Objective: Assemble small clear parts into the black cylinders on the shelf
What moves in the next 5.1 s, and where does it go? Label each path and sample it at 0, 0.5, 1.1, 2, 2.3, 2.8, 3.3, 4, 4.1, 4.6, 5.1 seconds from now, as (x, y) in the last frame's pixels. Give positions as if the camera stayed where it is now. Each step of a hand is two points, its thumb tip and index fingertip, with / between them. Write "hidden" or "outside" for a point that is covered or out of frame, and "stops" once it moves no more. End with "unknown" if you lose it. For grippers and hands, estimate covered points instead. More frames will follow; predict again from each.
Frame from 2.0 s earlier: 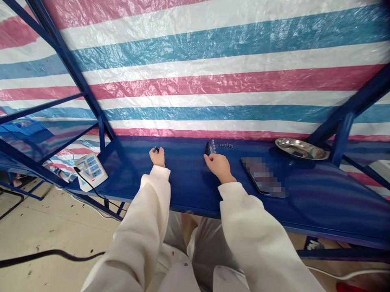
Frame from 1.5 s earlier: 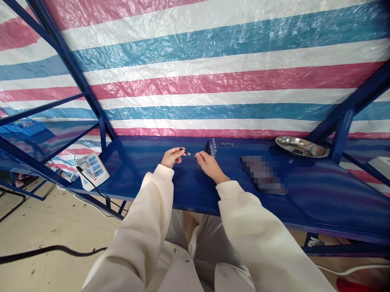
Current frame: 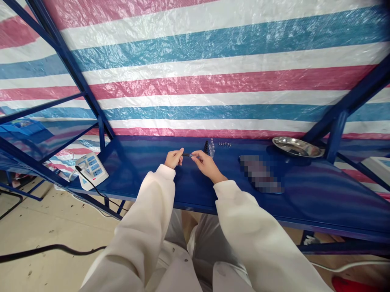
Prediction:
small black cylinder: (185, 155) (186, 154) (204, 157) (206, 157) (205, 157) (197, 153) (196, 149) (196, 150) (199, 153) (199, 153) (179, 148)
small clear part: (191, 155) (194, 159) (211, 159) (211, 160) (211, 160) (209, 159) (202, 159) (202, 159) (203, 156) hidden hidden
left hand: (184, 147)/(180, 160) (189, 152)/(187, 153) (207, 160)/(206, 161) (205, 160)/(208, 155) (204, 162)/(208, 157) (198, 153)/(197, 152) (197, 150)/(196, 149) (198, 152)/(199, 151) (201, 154)/(201, 153) (201, 152)/(200, 151) (182, 149)/(181, 151)
right hand: (193, 158)/(191, 156) (194, 163)/(194, 163) (211, 161)/(212, 162) (210, 163)/(213, 162) (210, 162)/(213, 162) (208, 161)/(209, 162) (203, 161)/(202, 161) (203, 160)/(203, 160) (203, 159)/(203, 159) (201, 158)/(201, 159) (198, 159)/(197, 155)

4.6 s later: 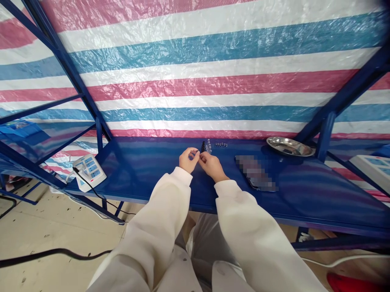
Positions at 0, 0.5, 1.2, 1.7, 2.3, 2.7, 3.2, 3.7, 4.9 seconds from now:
small black cylinder: (196, 153) (177, 149) (151, 150) stops
small black cylinder: hidden hidden hidden hidden (202, 152) (187, 153) (184, 152) (189, 154) (191, 154)
small clear part: hidden hidden hidden hidden (209, 157) (209, 156) (202, 154) (196, 155) hidden
left hand: (198, 153)/(197, 152) (180, 150)/(178, 152) (153, 154)/(152, 155) (171, 158)/(167, 160) (199, 158)/(202, 155) (190, 154)/(189, 153) (186, 154)/(185, 153) (187, 154)/(187, 153) (192, 158)/(190, 157)
right hand: (198, 158)/(198, 159) (195, 159)/(195, 156) (198, 156)/(197, 157) (217, 155)/(216, 153) (209, 160)/(211, 159) (209, 159)/(210, 159) (203, 159)/(203, 160) (199, 160)/(199, 161) (193, 160)/(193, 162)

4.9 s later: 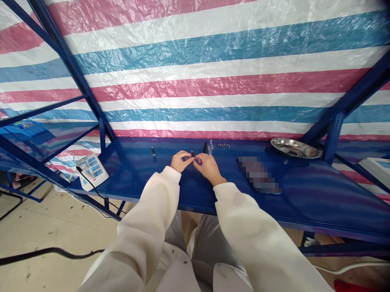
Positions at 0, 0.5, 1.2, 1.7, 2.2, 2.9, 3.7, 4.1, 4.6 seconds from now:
small black cylinder: (193, 154) (183, 151) (157, 150) stops
small black cylinder: hidden hidden hidden hidden hidden hidden (200, 153) (199, 155) (191, 152)
small clear part: hidden hidden hidden hidden hidden hidden (209, 153) (210, 153) (199, 153)
left hand: (194, 158)/(192, 158) (185, 154)/(183, 155) (159, 154)/(158, 153) (159, 154)/(158, 154) (159, 155)/(159, 155) (200, 160)/(208, 148) (199, 154)/(200, 155) (198, 156)/(198, 156) (190, 154)/(191, 151)
right hand: (195, 160)/(195, 162) (193, 162)/(191, 159) (194, 163)/(192, 162) (195, 162)/(193, 162) (197, 161)/(195, 162) (211, 160)/(213, 159) (209, 155)/(211, 156) (210, 156)/(211, 156) (199, 157)/(200, 159)

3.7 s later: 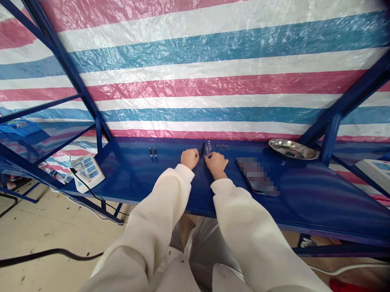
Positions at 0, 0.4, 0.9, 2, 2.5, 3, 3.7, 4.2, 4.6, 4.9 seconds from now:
small black cylinder: (198, 154) (197, 156) (189, 153) (190, 156) (188, 156) (185, 155) (173, 150) (159, 152) stops
small clear part: (207, 154) (208, 154) (197, 154) (195, 159) hidden hidden hidden hidden hidden hidden
left hand: (197, 155)/(198, 156) (196, 157)/(196, 157) (188, 155)/(189, 152) (188, 157)/(190, 154) (190, 158)/(188, 151) (190, 157)/(188, 159) (176, 152)/(175, 153) (161, 154)/(161, 155) stops
right hand: (207, 156)/(209, 157) (208, 156)/(208, 157) (197, 158)/(198, 160) (197, 160)/(197, 162) (191, 160)/(193, 161) (191, 159)/(190, 160) (189, 163)/(185, 155) (188, 164)/(185, 162) (200, 159)/(199, 160) (208, 160)/(208, 161)

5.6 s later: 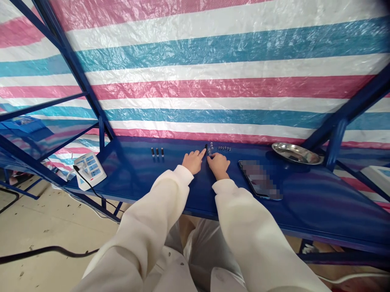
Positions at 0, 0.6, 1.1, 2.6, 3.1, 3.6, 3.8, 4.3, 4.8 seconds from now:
small black cylinder: (205, 149) (203, 152) (187, 152) (194, 155) (189, 153) (167, 151) stops
small clear part: (210, 152) (210, 152) (198, 153) (197, 157) hidden hidden hidden hidden hidden
left hand: (201, 161)/(206, 150) (202, 153)/(202, 153) (190, 152)/(189, 152) (193, 154)/(193, 152) (194, 156)/(193, 156) (169, 154)/(168, 154) (169, 155)/(168, 155) (169, 155)/(168, 155) (176, 157)/(175, 159)
right hand: (209, 157)/(212, 157) (209, 156)/(210, 156) (199, 158)/(199, 159) (197, 157)/(197, 159) (194, 158)/(194, 158) (192, 161)/(189, 155) (192, 161)/(189, 156) (200, 159)/(198, 158) (208, 158)/(206, 158)

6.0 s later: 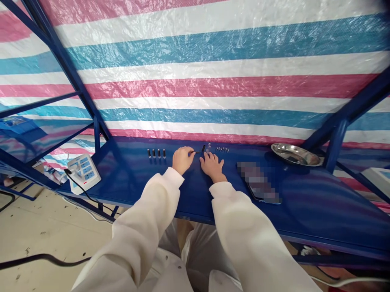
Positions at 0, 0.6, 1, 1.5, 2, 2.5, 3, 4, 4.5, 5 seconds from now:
small black cylinder: (192, 152) (180, 154) (182, 153) (182, 153) (190, 155) (191, 156) (190, 156) (170, 153) stops
small clear part: (207, 152) (195, 151) (194, 153) (194, 153) (194, 155) (195, 156) (192, 157) hidden hidden hidden
left hand: (194, 153)/(195, 152) (184, 154)/(183, 152) (183, 154)/(183, 153) (183, 154)/(183, 153) (190, 154)/(188, 153) (191, 156)/(189, 155) (192, 157)/(191, 155) (172, 157)/(171, 157) stops
right hand: (202, 157)/(205, 153) (197, 160)/(194, 158) (201, 153)/(201, 153) (201, 152)/(202, 153) (198, 152)/(198, 155) (196, 153)/(196, 156) (193, 154)/(194, 158) (191, 157)/(192, 159) (197, 160)/(196, 161) (203, 161)/(202, 160)

